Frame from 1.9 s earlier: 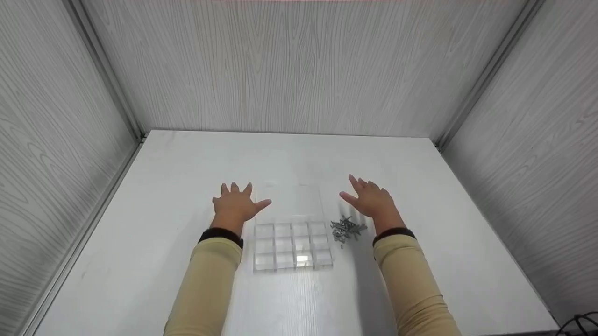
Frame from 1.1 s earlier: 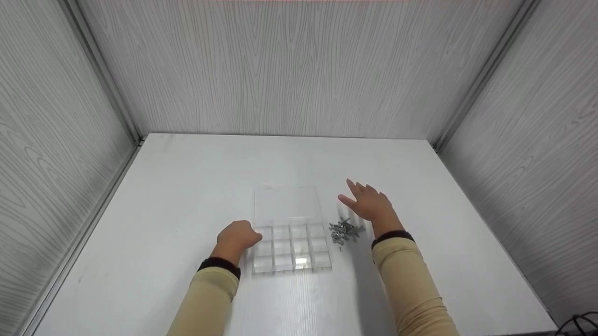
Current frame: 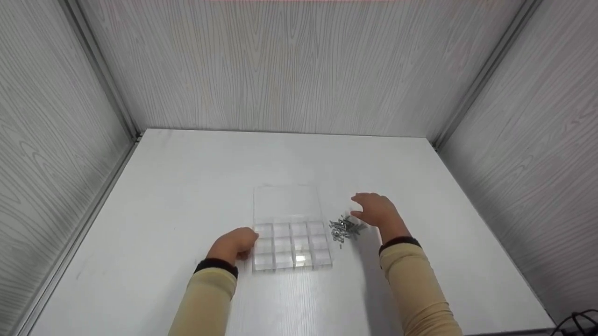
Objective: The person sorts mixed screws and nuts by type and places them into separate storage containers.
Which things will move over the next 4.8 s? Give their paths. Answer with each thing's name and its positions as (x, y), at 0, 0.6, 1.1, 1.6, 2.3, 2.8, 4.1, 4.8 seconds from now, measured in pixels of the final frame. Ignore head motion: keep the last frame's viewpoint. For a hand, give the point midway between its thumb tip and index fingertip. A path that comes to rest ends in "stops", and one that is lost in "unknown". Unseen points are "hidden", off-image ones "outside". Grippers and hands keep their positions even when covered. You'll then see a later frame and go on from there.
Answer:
right hand: (349, 202) (360, 221) (359, 221) (357, 225) (339, 222) (322, 229) (344, 219) (357, 222)

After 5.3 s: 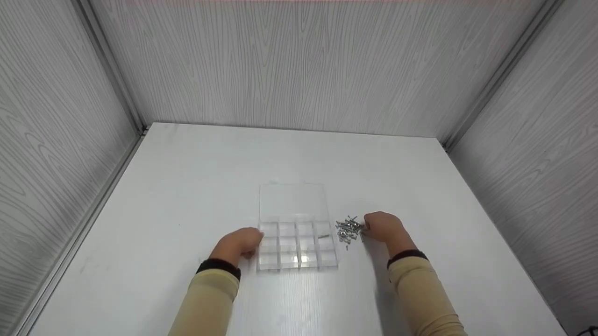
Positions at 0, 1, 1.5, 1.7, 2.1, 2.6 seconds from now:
small metal screw: hidden (333, 225) (326, 228) (326, 229) (325, 233) (324, 242)
right hand: (364, 226) (332, 223) (327, 226) stops

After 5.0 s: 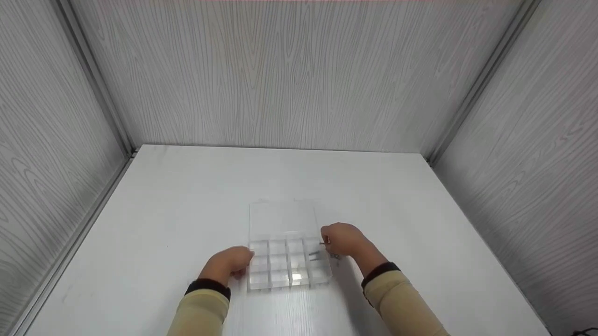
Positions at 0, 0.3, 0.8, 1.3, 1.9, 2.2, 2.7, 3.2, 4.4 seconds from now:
small metal screw: (323, 243) (318, 246) (317, 255) (317, 255) (317, 255) (317, 255) (317, 255) (317, 255) hidden
small metal screw: hidden hidden hidden hidden hidden hidden (338, 237) (320, 237) (316, 254)
right hand: (323, 241) (318, 243) (314, 248) (330, 234) (337, 242) (339, 242) (337, 239) (320, 234) (337, 233)

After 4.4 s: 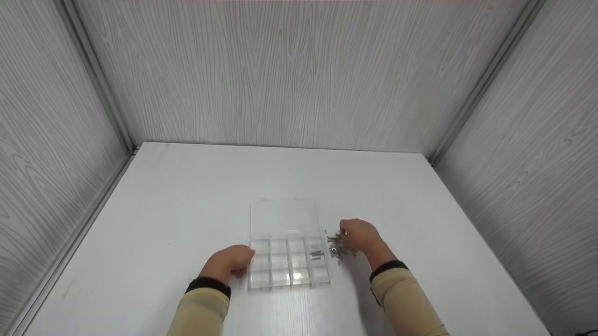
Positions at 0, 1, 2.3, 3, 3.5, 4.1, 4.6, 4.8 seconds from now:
right hand: (338, 233) (328, 237) (315, 233) (318, 231) (331, 229) stops

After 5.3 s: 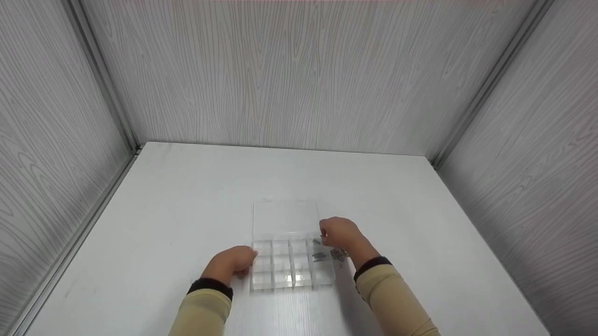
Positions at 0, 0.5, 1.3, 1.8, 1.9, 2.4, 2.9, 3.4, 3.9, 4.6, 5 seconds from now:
small metal screw: hidden hidden hidden hidden hidden hidden (341, 236) (324, 233) (320, 240) stops
right hand: (321, 233) (317, 236) (338, 232) (343, 233) (343, 234) (343, 238) (342, 235) (324, 232) (320, 236) (342, 228) (347, 231)

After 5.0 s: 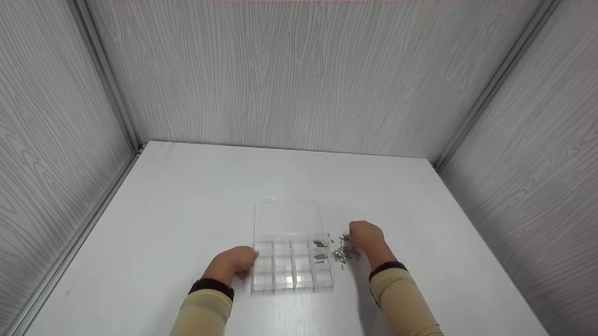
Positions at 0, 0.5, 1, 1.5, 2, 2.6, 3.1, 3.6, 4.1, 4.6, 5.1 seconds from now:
small metal screw: hidden hidden (347, 236) (331, 233) (319, 239) stops
small metal screw: hidden hidden hidden hidden hidden hidden hidden hidden (343, 240) (329, 238) (326, 247)
right hand: (348, 232) (348, 237) (344, 234) (334, 232) (321, 236) (323, 231) (343, 231) (341, 238) (342, 238) (328, 236) (323, 247)

